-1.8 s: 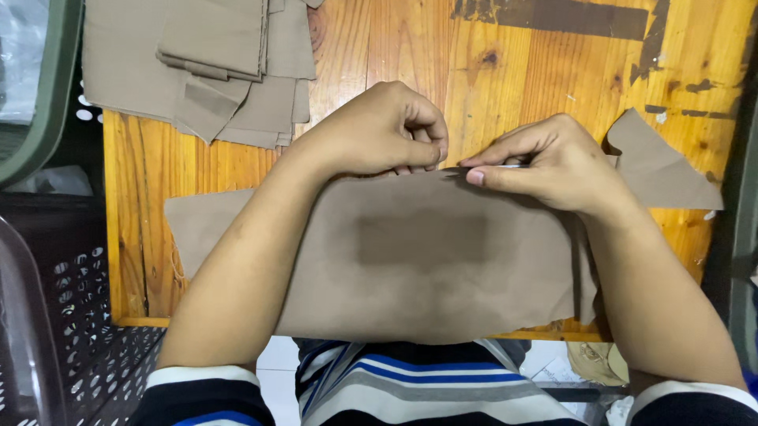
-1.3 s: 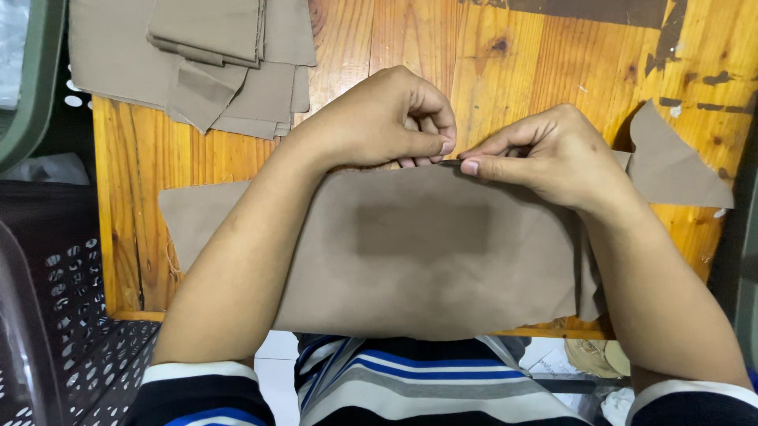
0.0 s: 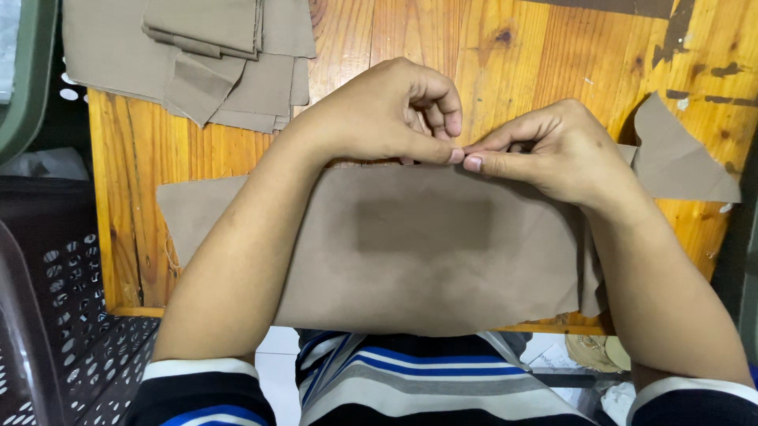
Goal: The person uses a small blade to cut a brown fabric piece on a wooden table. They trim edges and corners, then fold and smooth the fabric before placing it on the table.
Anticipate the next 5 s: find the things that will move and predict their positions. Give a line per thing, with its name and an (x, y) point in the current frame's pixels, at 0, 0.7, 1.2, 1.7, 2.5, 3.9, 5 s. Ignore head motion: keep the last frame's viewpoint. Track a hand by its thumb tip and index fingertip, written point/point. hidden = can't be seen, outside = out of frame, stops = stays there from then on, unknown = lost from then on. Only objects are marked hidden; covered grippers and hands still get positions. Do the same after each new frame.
long brown fabric piece: (420, 246) (421, 246) (422, 248) (415, 245) (407, 246) (409, 248) (468, 245)
small black thread snips: (488, 154) (486, 156) (490, 155) (480, 163) (471, 156) (467, 159) (575, 160)
left hand: (456, 157)/(451, 139) (456, 139)/(456, 133) (456, 138)/(457, 133) (447, 138)/(453, 130) (442, 136)/(445, 126) (451, 134)/(444, 124) (427, 174)/(437, 138)
right hand: (466, 166)/(462, 155) (467, 167)/(465, 154) (469, 167)/(468, 152) (462, 171)/(462, 154) (453, 165)/(455, 157) (447, 172)/(448, 160) (562, 191)/(565, 149)

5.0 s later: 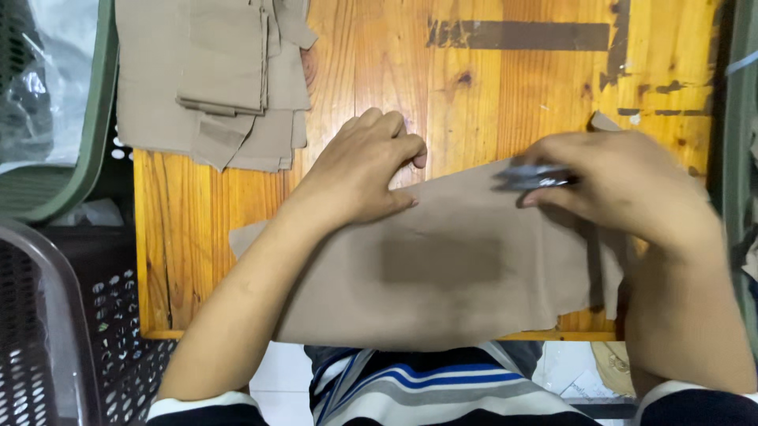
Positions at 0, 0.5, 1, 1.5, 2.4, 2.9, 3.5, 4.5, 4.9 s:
long brown fabric piece: (450, 258) (434, 262) (439, 256) (437, 258) (433, 259) (419, 262) stops
small black thread snips: (535, 178) (487, 137) (498, 170) (489, 181) (482, 181) (454, 193) (452, 186) stops
left hand: (408, 198)/(414, 168) (430, 196)/(428, 185) (428, 149)/(421, 153) (425, 153)/(419, 156) (423, 186)/(430, 183) (406, 182)/(406, 187) (404, 175)/(394, 187) (406, 175)/(398, 187) (408, 167)/(405, 176)
right hand: (528, 205)/(527, 169) (486, 141)/(472, 137) (458, 182)/(462, 157) (463, 189)/(456, 174) (476, 188)/(468, 166) (435, 201)/(438, 189) (436, 196)/(443, 189) stops

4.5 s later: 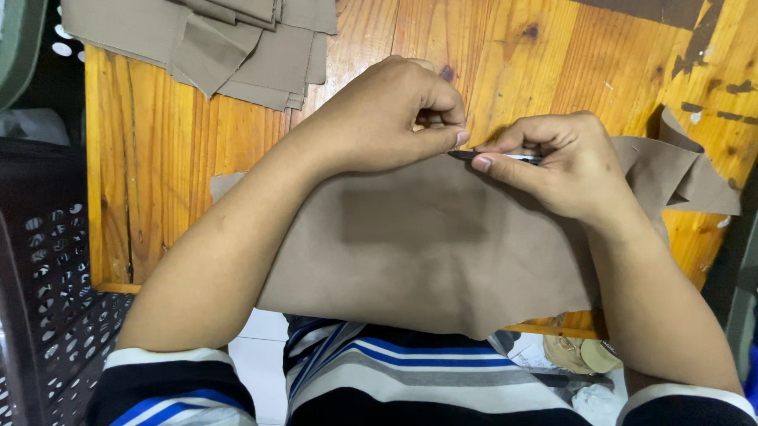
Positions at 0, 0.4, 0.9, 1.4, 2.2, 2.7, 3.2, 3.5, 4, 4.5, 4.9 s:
small black thread snips: (497, 156) (500, 156) (519, 156) (522, 161) (581, 151) (493, 145) (509, 150) (488, 151) (486, 152) (499, 151) (494, 159)
left hand: (457, 135)/(442, 149) (462, 126)/(454, 137) (455, 176)/(444, 161) (427, 129)/(465, 119) (416, 136)/(418, 150) (430, 154)/(426, 153) (422, 134)/(427, 144) (435, 137)/(430, 143) (430, 135)/(430, 143) (442, 91)/(416, 108) (419, 129)/(427, 142)
right hand: (476, 162)/(487, 162) (478, 163)/(486, 159) (500, 164)/(506, 158) (506, 170)/(507, 158) (561, 160)/(556, 135) (497, 148)/(490, 134) (492, 162)/(501, 157) (472, 160)/(484, 165) (466, 166)/(469, 159) (481, 167)/(486, 158) (466, 169)/(466, 142)

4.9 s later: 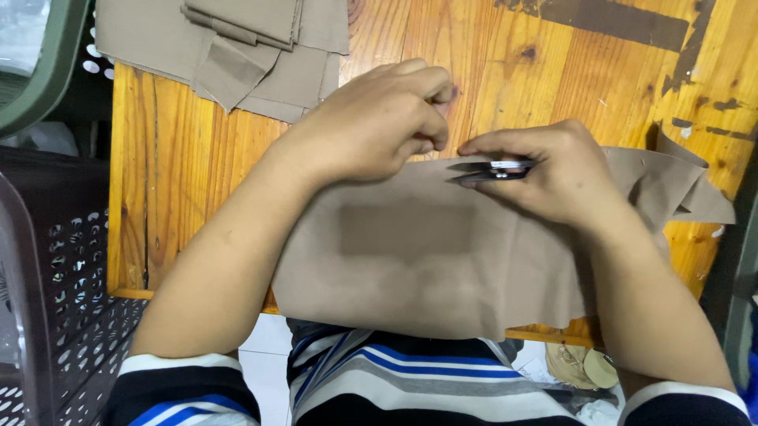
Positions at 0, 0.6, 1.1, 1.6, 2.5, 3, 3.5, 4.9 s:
small black thread snips: (495, 170) (504, 181) (504, 166) (496, 160) (485, 157) (483, 158) (489, 153) (526, 117)
left hand: (424, 143)/(432, 155) (452, 169)/(434, 170) (435, 154)/(428, 166) (430, 150)/(428, 160) (435, 148)/(423, 157) (434, 148)/(420, 158) (427, 156)/(421, 165) (438, 169)/(463, 165)
right hand: (468, 180)/(468, 154) (489, 176)/(487, 172) (493, 182)/(486, 162) (490, 171)/(487, 165) (473, 166)/(475, 164) (474, 170)/(471, 161) (482, 162)/(478, 156) (523, 131)/(506, 126)

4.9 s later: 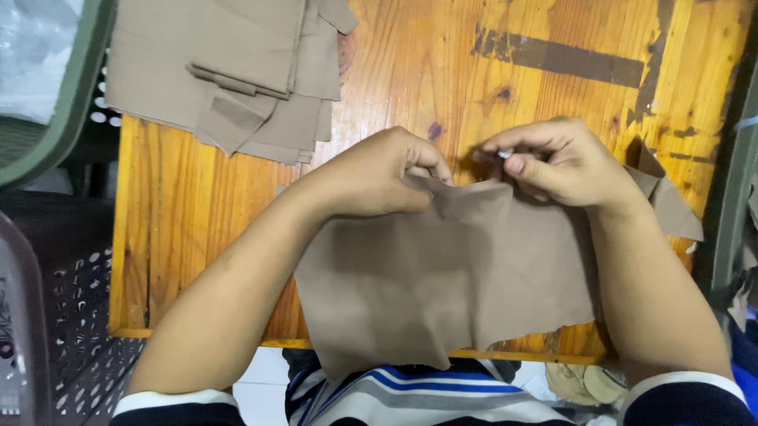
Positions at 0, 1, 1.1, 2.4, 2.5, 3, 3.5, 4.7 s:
small black thread snips: (505, 154) (513, 174) (512, 172) (507, 164) (509, 173) (495, 175) stops
left hand: (427, 203)/(450, 199) (450, 194)/(475, 177) (451, 194)/(475, 177) (450, 196)/(463, 183) (452, 195)/(465, 184) (456, 189)/(467, 177) stops
right hand: (503, 166)/(488, 161) (489, 205)/(489, 190) (490, 190)/(488, 181) (506, 185)/(484, 177) (513, 155)/(475, 176) (482, 187)/(467, 175) (476, 179)/(465, 173) (481, 176)/(468, 173)

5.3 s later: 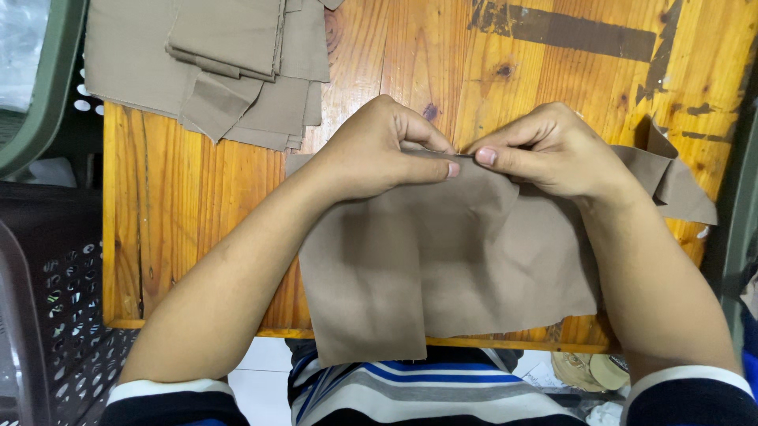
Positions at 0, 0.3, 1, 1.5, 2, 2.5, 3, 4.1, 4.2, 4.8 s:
left hand: (454, 172)/(463, 159) (454, 173)/(463, 161) (456, 171)/(461, 160) (456, 171)/(464, 161) (453, 172)/(458, 163) (452, 176)/(460, 168) (452, 179)/(462, 168) (449, 180)/(448, 172) stops
right hand: (473, 160)/(463, 157) (473, 160)/(462, 154) (470, 162)/(463, 158) (470, 157)/(463, 154) (465, 161)/(458, 154) (463, 165)/(457, 159) (469, 156)/(463, 156) (492, 166)/(471, 163) (488, 165)/(466, 156) (478, 170)/(460, 159)

